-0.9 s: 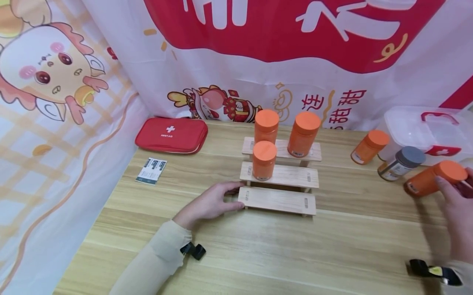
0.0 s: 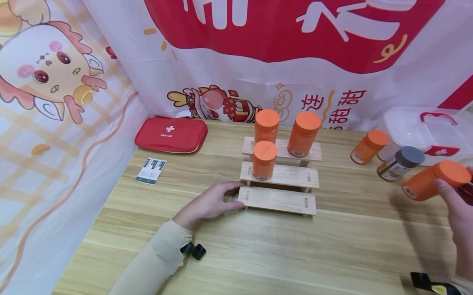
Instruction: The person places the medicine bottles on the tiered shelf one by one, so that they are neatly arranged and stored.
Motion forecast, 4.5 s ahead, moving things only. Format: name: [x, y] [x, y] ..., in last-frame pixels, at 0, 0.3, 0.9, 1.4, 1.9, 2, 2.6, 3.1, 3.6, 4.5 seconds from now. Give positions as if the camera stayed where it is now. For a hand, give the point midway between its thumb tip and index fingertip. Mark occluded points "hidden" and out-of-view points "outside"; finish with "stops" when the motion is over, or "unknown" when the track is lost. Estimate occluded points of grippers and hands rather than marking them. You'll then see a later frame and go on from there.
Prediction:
orange medicine bottle: [435, 180] [426, 177] [390, 169] [365, 164] [337, 162] [333, 162] [308, 164] [303, 164] stops
right hand: [449, 173] [437, 167] [401, 163] [375, 158] [346, 156] [341, 157] [314, 157] [305, 157] [303, 155] [329, 158]

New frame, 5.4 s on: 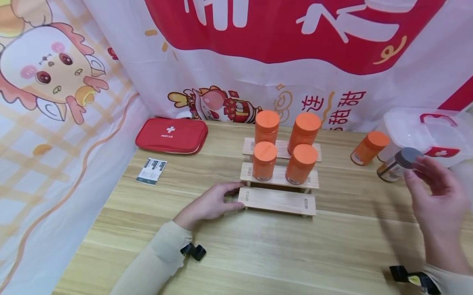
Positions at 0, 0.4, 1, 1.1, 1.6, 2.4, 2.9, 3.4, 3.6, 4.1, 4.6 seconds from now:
gray-capped medicine bottle: [398, 165] [398, 165] [398, 165] [398, 165] [404, 166] [405, 165] [405, 165] [403, 170] [401, 172] [385, 175] [363, 185]
right hand: [410, 162] [433, 166] [420, 159] [419, 157] [409, 157] [408, 155] [410, 156] [408, 161] [407, 162] [390, 168] [366, 181]

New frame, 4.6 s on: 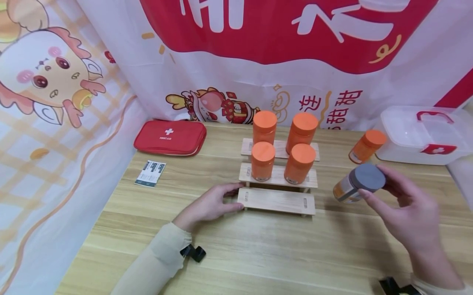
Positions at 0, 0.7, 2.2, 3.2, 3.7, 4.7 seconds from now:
gray-capped medicine bottle: [358, 183] [317, 194] [264, 188] [261, 188] stops
right hand: [363, 179] [322, 191] [262, 186] [260, 187] [275, 198] [361, 166]

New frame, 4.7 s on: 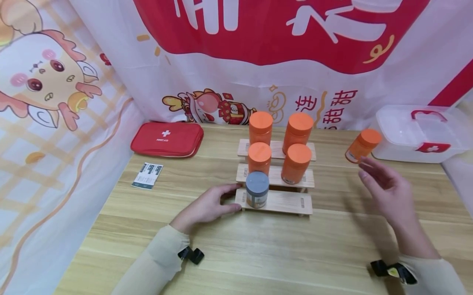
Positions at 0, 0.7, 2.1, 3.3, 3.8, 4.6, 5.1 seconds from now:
orange medicine bottle: [363, 146] [363, 146] [363, 146] [366, 156] [364, 166] [338, 185] [313, 193]
right hand: [356, 165] [371, 150] [365, 137] [371, 148] [369, 159] [341, 184] [317, 193]

